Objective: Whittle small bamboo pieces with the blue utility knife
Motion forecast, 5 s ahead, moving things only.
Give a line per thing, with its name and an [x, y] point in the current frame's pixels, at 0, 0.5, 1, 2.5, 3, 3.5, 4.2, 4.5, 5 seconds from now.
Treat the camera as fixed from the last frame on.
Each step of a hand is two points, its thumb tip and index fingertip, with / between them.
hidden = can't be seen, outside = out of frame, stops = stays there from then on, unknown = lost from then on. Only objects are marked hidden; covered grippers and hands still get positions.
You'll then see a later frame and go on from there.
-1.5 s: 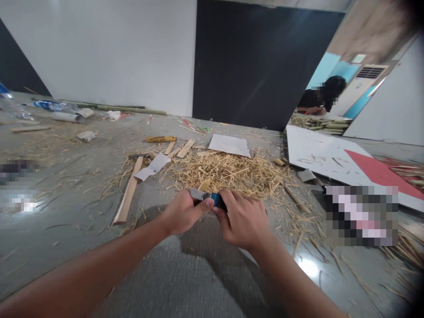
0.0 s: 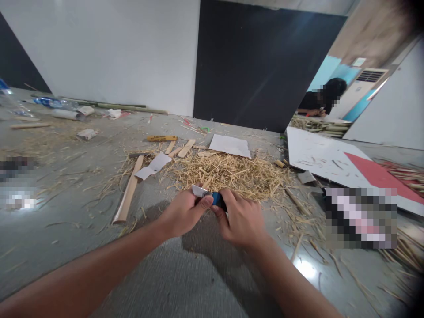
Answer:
blue utility knife: [216, 198] [217, 193] [227, 188] [229, 188] [216, 200] [217, 197] [237, 183] [236, 184] [241, 195]
small bamboo piece: [199, 198] [198, 187] [197, 189] [192, 186] [199, 192] [199, 192] [197, 193] [201, 200] [207, 210]
left hand: [212, 197]/[205, 209] [210, 188]/[202, 200] [208, 187]/[202, 194] [208, 189]/[197, 192] [217, 198]/[205, 199] [215, 196]/[203, 203] [205, 187]/[208, 178] [211, 193]/[214, 185] [220, 207]/[217, 214]
right hand: [215, 205]/[221, 203] [217, 197]/[222, 199] [225, 194]/[229, 193] [226, 195]/[230, 193] [214, 209]/[220, 204] [214, 205]/[220, 202] [235, 189]/[237, 188] [227, 189]/[233, 187] [225, 195]/[225, 197]

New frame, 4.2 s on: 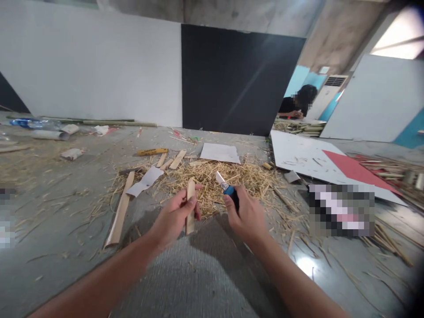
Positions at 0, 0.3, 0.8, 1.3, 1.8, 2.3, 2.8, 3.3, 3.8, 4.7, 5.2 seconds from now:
blue utility knife: [229, 190] [228, 192] [233, 202] [222, 206] [214, 213] [215, 214] [216, 207] [226, 201] [233, 215] [214, 211] [218, 209]
small bamboo piece: [191, 205] [195, 211] [202, 221] [193, 222] [195, 212] [196, 213] [195, 208] [195, 208] [215, 209] [203, 190] [206, 188]
left hand: [198, 198]/[201, 189] [205, 203]/[207, 194] [214, 217]/[212, 223] [208, 213]/[204, 216] [209, 213]/[202, 220] [211, 217]/[201, 225] [208, 207]/[195, 221] [198, 198]/[198, 204] [201, 208]/[205, 210] [200, 206]/[205, 192] [201, 207]/[204, 199]
right hand: [227, 196]/[229, 195] [220, 198]/[225, 195] [217, 204]/[218, 205] [213, 214]/[215, 206] [208, 221]/[213, 209] [208, 226]/[214, 214] [216, 207]/[223, 204] [217, 208]/[222, 201] [232, 210]/[223, 199] [209, 219]/[213, 211] [212, 216]/[221, 211]

